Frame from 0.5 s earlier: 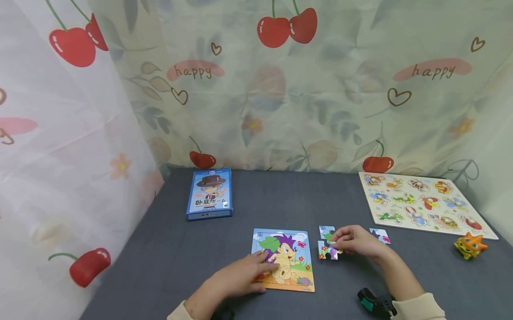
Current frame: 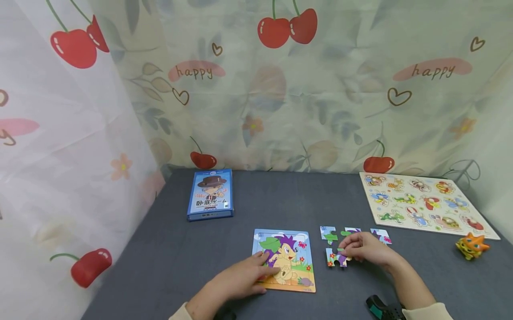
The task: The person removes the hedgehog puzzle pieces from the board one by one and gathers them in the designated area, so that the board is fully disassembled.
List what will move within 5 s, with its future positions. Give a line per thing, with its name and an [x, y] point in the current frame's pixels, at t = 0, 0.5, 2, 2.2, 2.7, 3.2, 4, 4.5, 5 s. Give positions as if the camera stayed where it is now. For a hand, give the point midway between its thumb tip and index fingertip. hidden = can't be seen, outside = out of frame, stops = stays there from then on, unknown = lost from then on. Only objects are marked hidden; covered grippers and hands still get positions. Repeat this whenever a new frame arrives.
right hand: [336, 247] [335, 250] [335, 258] [336, 255] [304, 250] [282, 248] [282, 249] [282, 246] [282, 244]

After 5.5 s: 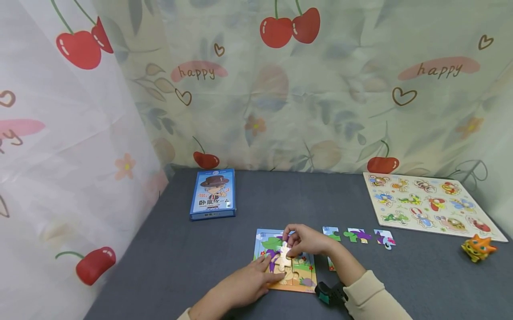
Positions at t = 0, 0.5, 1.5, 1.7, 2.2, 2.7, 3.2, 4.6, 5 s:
cream jigsaw piece with hedgehog torso: [284, 256] [283, 254] [316, 251] [324, 251] [347, 256] [364, 262] [366, 264] stops
right hand: [284, 245] [284, 240] [315, 236] [323, 238] [344, 242] [360, 248] [362, 251] [364, 256] [365, 257]

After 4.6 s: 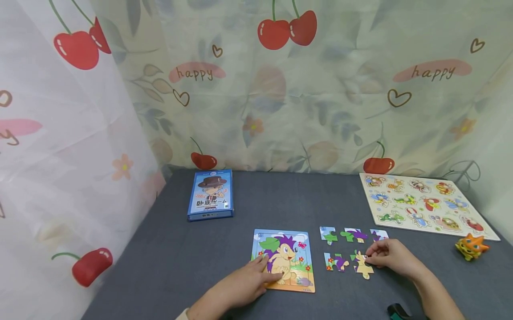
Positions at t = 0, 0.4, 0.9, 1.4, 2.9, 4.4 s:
right hand: [361, 255] [361, 256] [361, 253] [328, 242] [294, 250] [302, 245]

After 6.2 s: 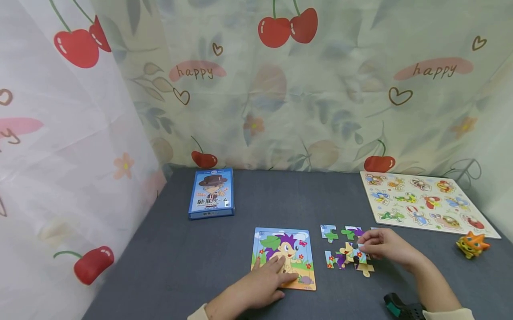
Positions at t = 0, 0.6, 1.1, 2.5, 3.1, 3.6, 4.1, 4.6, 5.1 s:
blue jigsaw piece with hedgehog nose and flower: [354, 253] [371, 255] [381, 256] [393, 263] stops
right hand: [354, 242] [369, 243] [379, 244] [389, 251] [390, 253] [390, 258] [389, 251] [360, 247] [315, 249]

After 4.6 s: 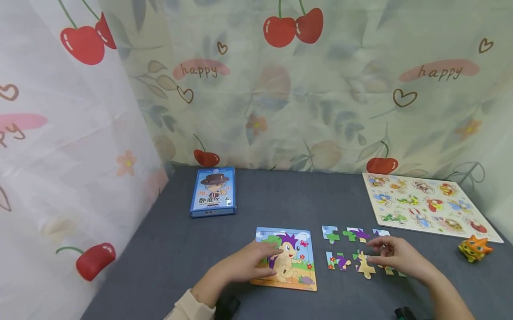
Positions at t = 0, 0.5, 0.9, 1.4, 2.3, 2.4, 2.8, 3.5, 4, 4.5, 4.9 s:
orange corner jigsaw piece with red apple: [261, 278] [261, 278] [261, 278] [261, 278] [262, 271] [262, 271] [262, 270] [271, 271] [290, 274] [307, 271] [319, 272]
left hand: [280, 259] [268, 255] [264, 256] unknown
right hand: [361, 248] [316, 249] [290, 252] [269, 261] [267, 259] [267, 257] [267, 255] [273, 255] [292, 257] [308, 254] [319, 256]

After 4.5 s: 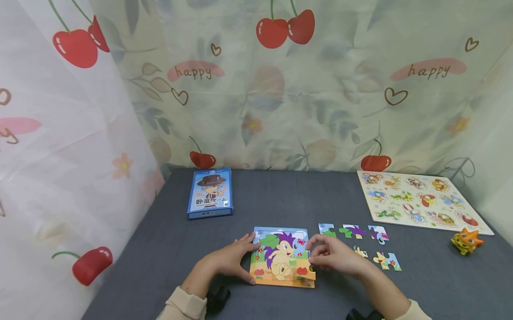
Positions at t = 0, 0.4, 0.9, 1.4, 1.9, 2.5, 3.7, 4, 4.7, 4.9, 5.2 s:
orange corner jigsaw piece with red apple: [305, 268] [317, 269] [330, 276] [338, 283] [341, 288] stops
right hand: [305, 252] [316, 253] [327, 259] [333, 265] [335, 272] [335, 271] [339, 277] [338, 272] [308, 261] [301, 259] [293, 260]

